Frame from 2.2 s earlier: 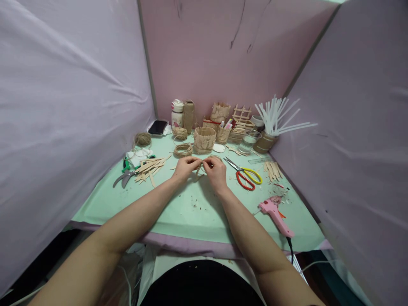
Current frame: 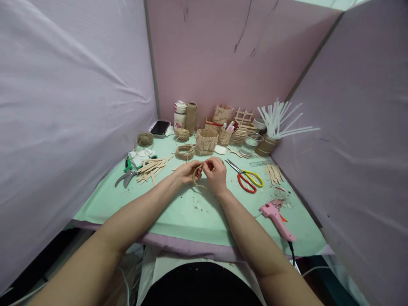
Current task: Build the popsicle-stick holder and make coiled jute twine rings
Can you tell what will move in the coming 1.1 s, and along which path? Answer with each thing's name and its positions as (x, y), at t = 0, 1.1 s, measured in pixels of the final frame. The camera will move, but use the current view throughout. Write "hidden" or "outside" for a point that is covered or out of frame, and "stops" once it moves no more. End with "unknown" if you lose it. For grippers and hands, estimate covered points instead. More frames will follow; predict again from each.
small jute twine ring: (200, 174) (209, 169)

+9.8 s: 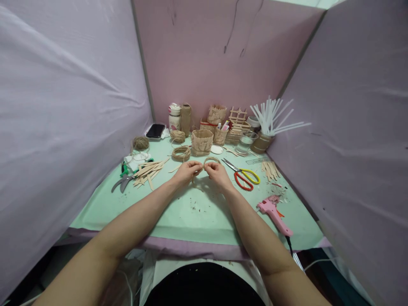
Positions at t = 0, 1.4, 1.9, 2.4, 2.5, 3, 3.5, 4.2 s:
small jute twine ring: (212, 164) (198, 175) (210, 164) stops

